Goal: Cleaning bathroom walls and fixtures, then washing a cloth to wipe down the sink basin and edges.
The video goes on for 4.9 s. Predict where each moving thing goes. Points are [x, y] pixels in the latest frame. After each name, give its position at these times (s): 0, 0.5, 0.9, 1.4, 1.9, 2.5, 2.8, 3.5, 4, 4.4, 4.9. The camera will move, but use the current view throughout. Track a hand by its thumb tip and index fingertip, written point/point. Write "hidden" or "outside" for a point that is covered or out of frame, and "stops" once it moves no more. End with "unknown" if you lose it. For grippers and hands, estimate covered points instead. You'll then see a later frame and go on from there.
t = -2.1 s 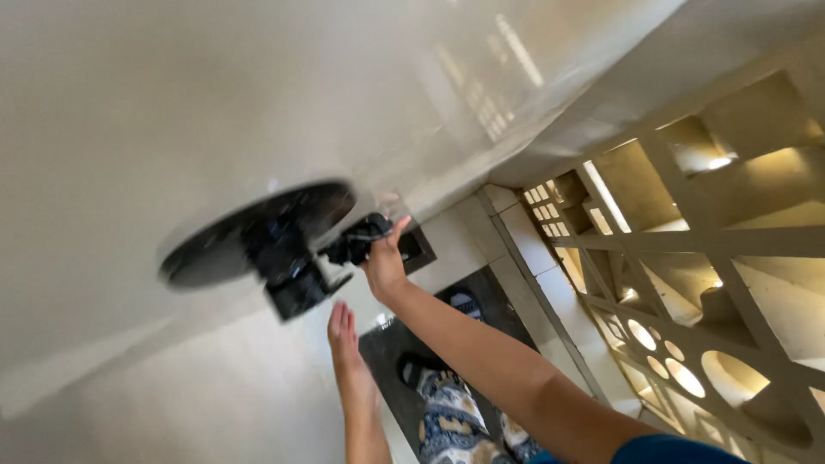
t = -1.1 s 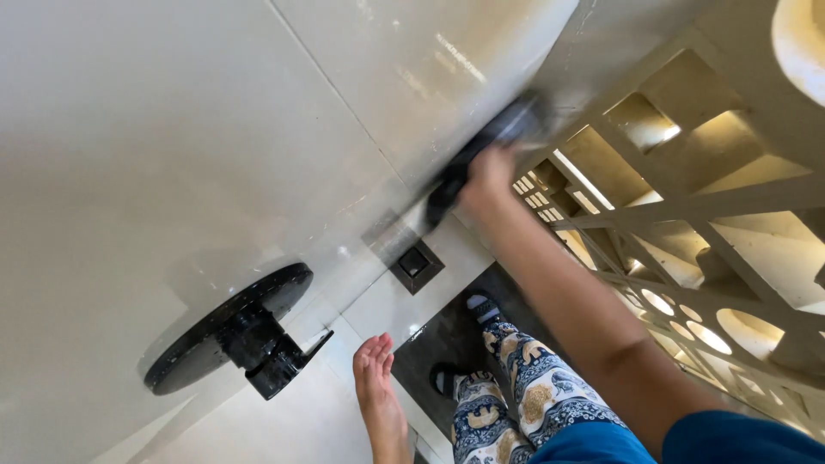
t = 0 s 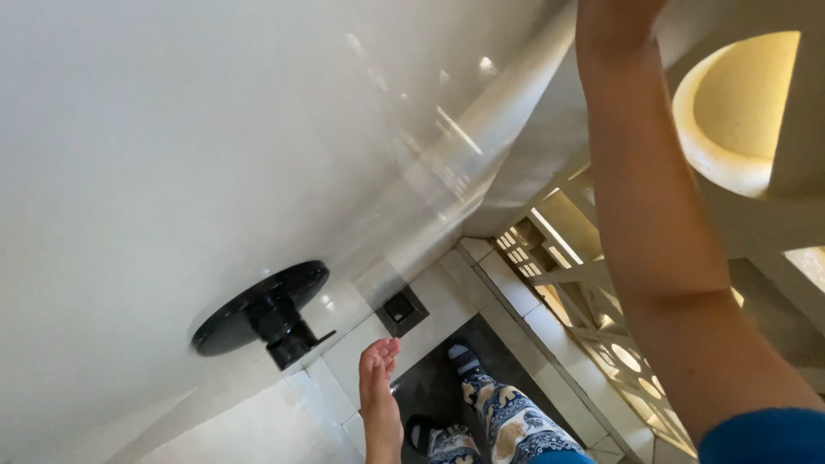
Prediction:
black and grey checked cloth: [527, 186] [576, 199] [466, 169] [508, 152] [478, 236] [253, 423] outside outside outside [265, 387] [271, 387]
left hand: [373, 355]/[387, 341] [381, 344]/[398, 335] [367, 358]/[379, 343] [366, 368]/[374, 352] [366, 398]/[364, 381] [271, 428]/[252, 409] outside/[264, 450] outside outside [301, 373]/[299, 374] [295, 357]/[292, 363]
right hand: [550, 62]/[576, 47] [505, 222]/[512, 216] [436, 218]/[409, 206] [481, 193]/[453, 184] [462, 202]/[464, 199] [259, 390]/[241, 353] outside [186, 432]/[205, 451] outside [202, 387]/[237, 392] [209, 383]/[237, 381]

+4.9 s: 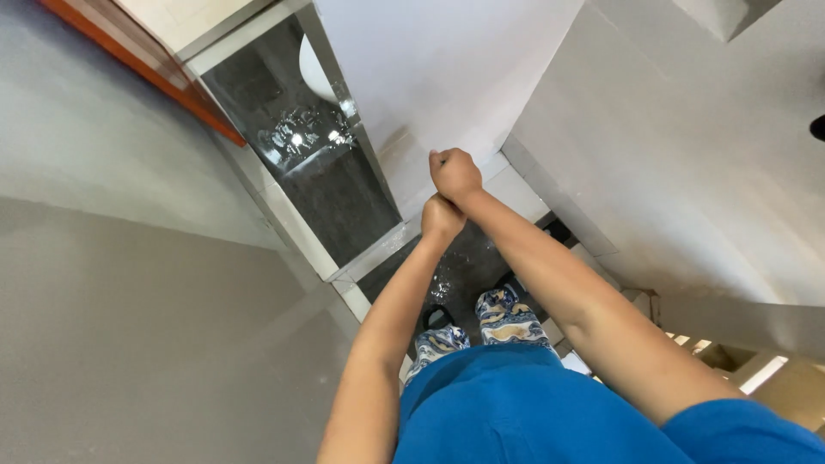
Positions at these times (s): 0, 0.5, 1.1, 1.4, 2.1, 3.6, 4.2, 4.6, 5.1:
black and grey checked cloth: [487, 204] [517, 212] [608, 307] [605, 313] [812, 301] [781, 356] [781, 354] [671, 304] [729, 292]
left hand: [468, 206]/[458, 206] [534, 251]/[501, 199] [590, 309]/[596, 303] [616, 319]/[615, 310] [514, 274]/[532, 302] [525, 266]/[537, 295] [512, 259]/[524, 284] [510, 262]/[524, 286] [504, 257]/[517, 280]
right hand: [433, 152]/[438, 172] [550, 210]/[519, 201] [653, 319]/[683, 304] [631, 349]/[670, 323] [683, 310]/[744, 265] [770, 358]/[807, 356] [773, 363]/[821, 362] [616, 300]/[620, 284] [678, 305]/[700, 287]

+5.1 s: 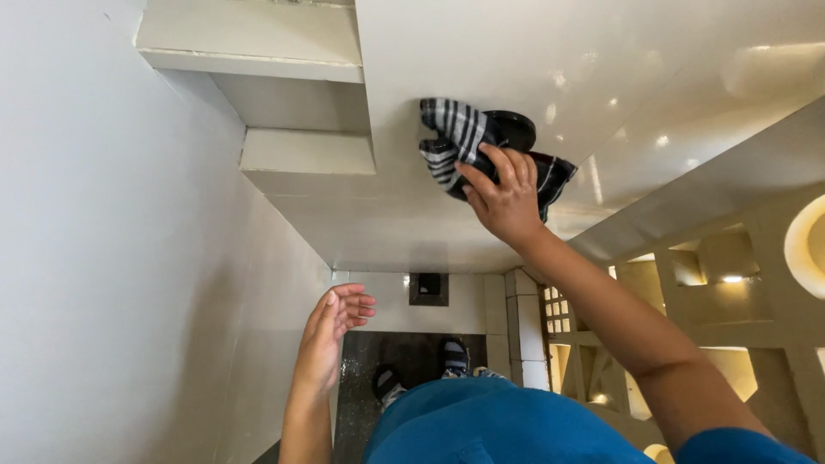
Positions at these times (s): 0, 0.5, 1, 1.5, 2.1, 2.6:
black and grey checked cloth: [480, 148] [461, 159] [527, 181] [496, 171] [525, 181] [507, 202]
left hand: [331, 293]/[363, 290] [343, 293]/[371, 289] [343, 291]/[371, 287] [344, 291]/[370, 288] [342, 285]/[366, 282] [359, 257]/[382, 252]
right hand: [469, 184]/[461, 166] [468, 188]/[474, 173] [522, 192]/[529, 184] [480, 183]/[509, 165] [518, 196]/[532, 182] [501, 202]/[513, 193]

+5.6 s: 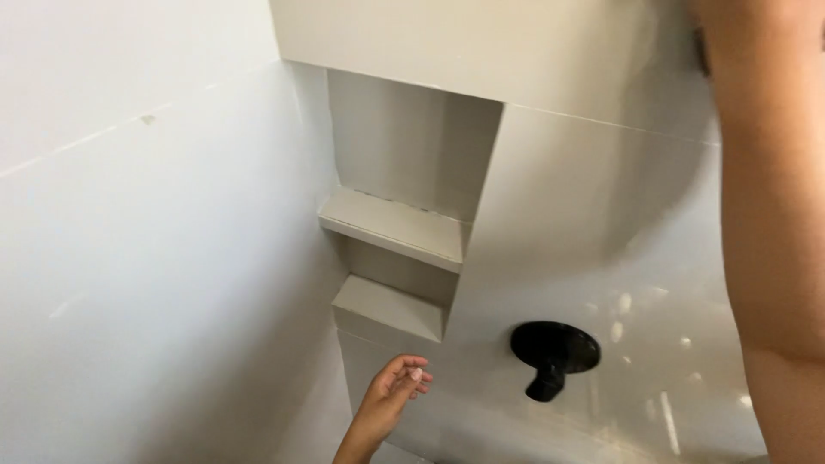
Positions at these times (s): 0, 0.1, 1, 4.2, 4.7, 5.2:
black and grey checked cloth: hidden hidden [532, 132] [343, 152] [376, 270] [371, 298]
left hand: [418, 370]/[427, 365] [414, 370]/[423, 364] [385, 392]/[395, 387] outside/[399, 452] outside/[393, 445] [374, 462]/[375, 439]

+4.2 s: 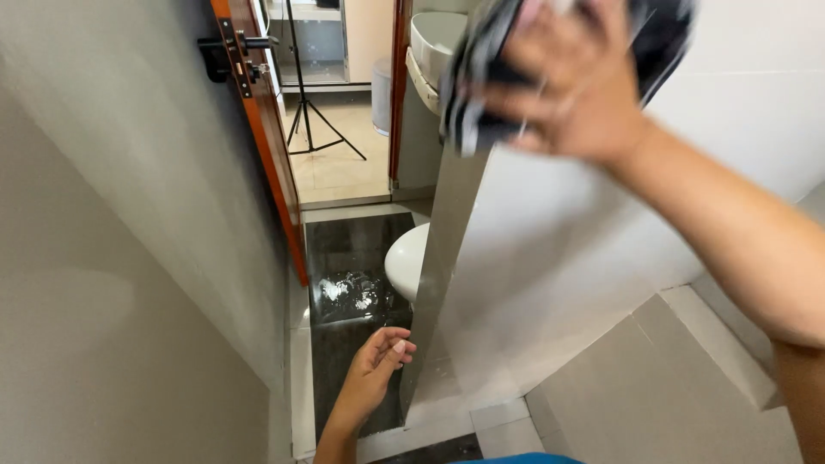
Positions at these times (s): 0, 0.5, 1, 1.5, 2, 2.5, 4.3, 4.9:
black and grey checked cloth: [561, 58] [502, 196] [474, 235] [459, 257] [447, 283] [417, 297] [666, 128] [527, 177]
left hand: [401, 341]/[409, 334] [400, 330]/[411, 323] [393, 316]/[403, 309] [367, 329]/[374, 320] [367, 329]/[371, 324] [351, 312]/[355, 310] [366, 312]/[370, 306] [379, 292]/[384, 286]
right hand: [498, 137]/[477, 90] [463, 221]/[466, 186] [495, 156]/[499, 137] [444, 279]/[438, 257] [460, 309]/[431, 287] [413, 323]/[405, 311] [646, 94]/[680, 90] [482, 198]/[498, 169]

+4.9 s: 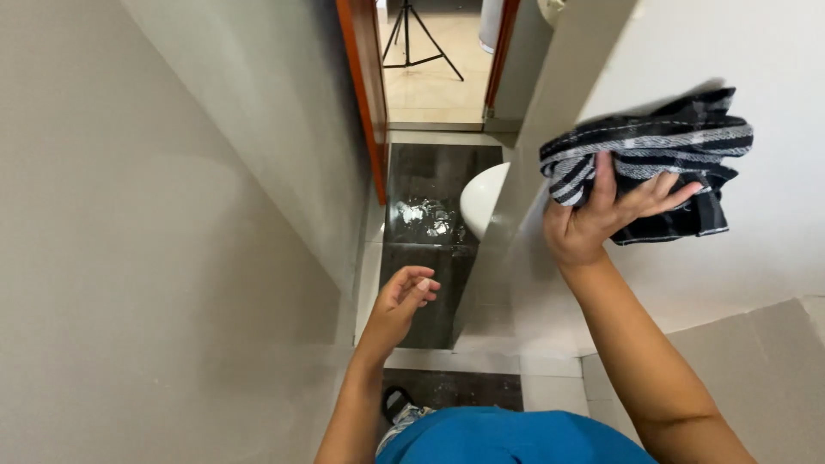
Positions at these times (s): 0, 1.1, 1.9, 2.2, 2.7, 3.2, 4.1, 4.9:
black and grey checked cloth: [651, 165] [332, 65] [418, 57] [464, 75] [549, 31] outside [557, 57] [566, 86]
left hand: [425, 282]/[432, 274] [335, 216]/[343, 213] [410, 65]/[417, 62] [458, 49]/[469, 44] [536, 3]/outside outside [585, 42]/[593, 45] [622, 51]/[624, 60]
right hand: [575, 185]/[609, 149] [327, 41]/[336, 28] [420, 71]/[427, 30] [465, 85]/[487, 64] [532, 63]/[557, 47] outside outside outside

